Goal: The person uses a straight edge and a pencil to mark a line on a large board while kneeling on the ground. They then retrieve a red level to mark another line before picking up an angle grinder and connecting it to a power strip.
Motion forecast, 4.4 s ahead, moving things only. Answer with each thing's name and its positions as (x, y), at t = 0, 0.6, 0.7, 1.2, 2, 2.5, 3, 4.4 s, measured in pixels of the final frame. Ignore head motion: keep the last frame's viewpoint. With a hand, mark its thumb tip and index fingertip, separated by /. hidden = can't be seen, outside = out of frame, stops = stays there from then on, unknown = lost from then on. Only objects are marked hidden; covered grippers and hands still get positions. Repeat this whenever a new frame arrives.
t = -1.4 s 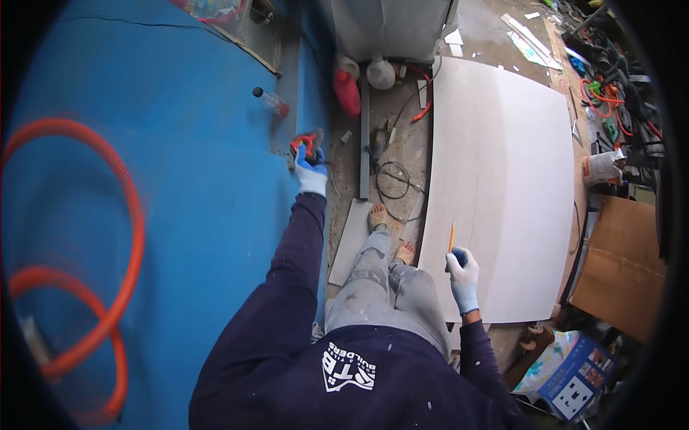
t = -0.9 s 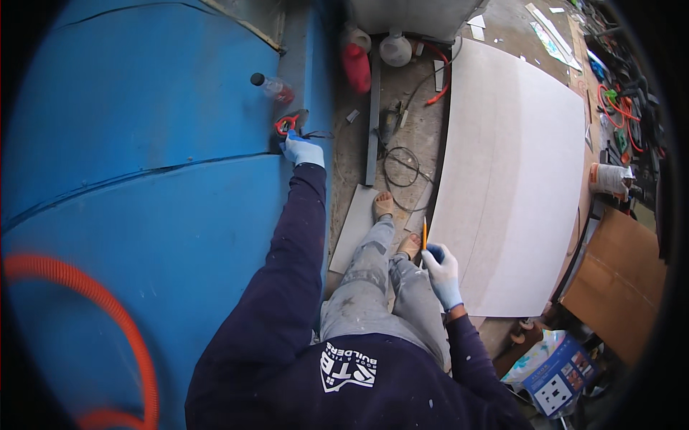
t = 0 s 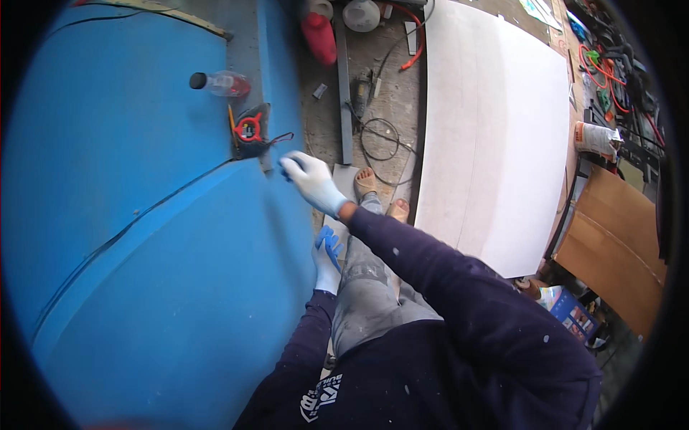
black grinder cord with plug: (382, 143) (382, 143) (382, 143) (373, 136) (429, 165) (519, 198) (457, 122) (438, 129)
left hand: (324, 236)/(324, 227) (363, 141)/(365, 142) (364, 131)/(362, 135) (354, 118)/(350, 121) (418, 178)/(419, 172) (371, 114)/(373, 107) (446, 114)/(459, 106) (374, 88)/(357, 87)
right hand: (286, 163)/(283, 164) (413, 197)/(406, 199) (412, 194)/(405, 196) (423, 189)/(419, 186) (445, 154)/(429, 154) (624, 219)/(617, 205) (464, 112)/(454, 107) (443, 117)/(434, 119)

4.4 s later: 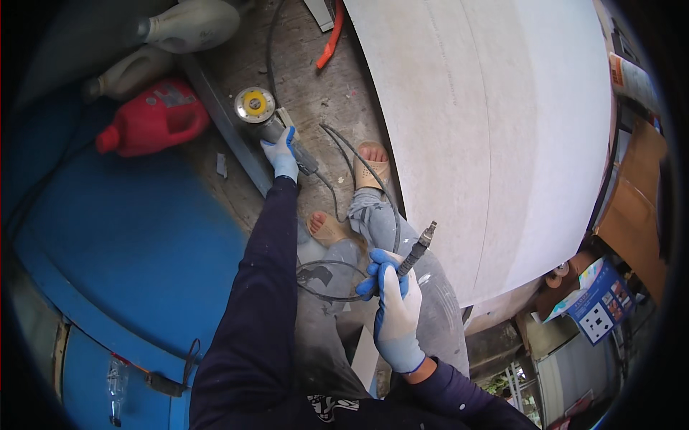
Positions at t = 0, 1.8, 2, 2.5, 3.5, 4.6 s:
angle grinder with yellow disc: (273, 131) (548, 28) outside outside outside outside
black grinder cord with plug: (396, 242) (595, 126) (564, 45) (504, 56) (498, 52) (481, 31)
white power strip: (286, 120) (571, 71) hidden (571, 50) (551, 57) (551, 57)
left hand: (288, 126)/(268, 129) (622, 106)/(581, 35) outside outside outside outside
right hand: (388, 266)/(375, 254) (628, 93)/(613, 84) unknown

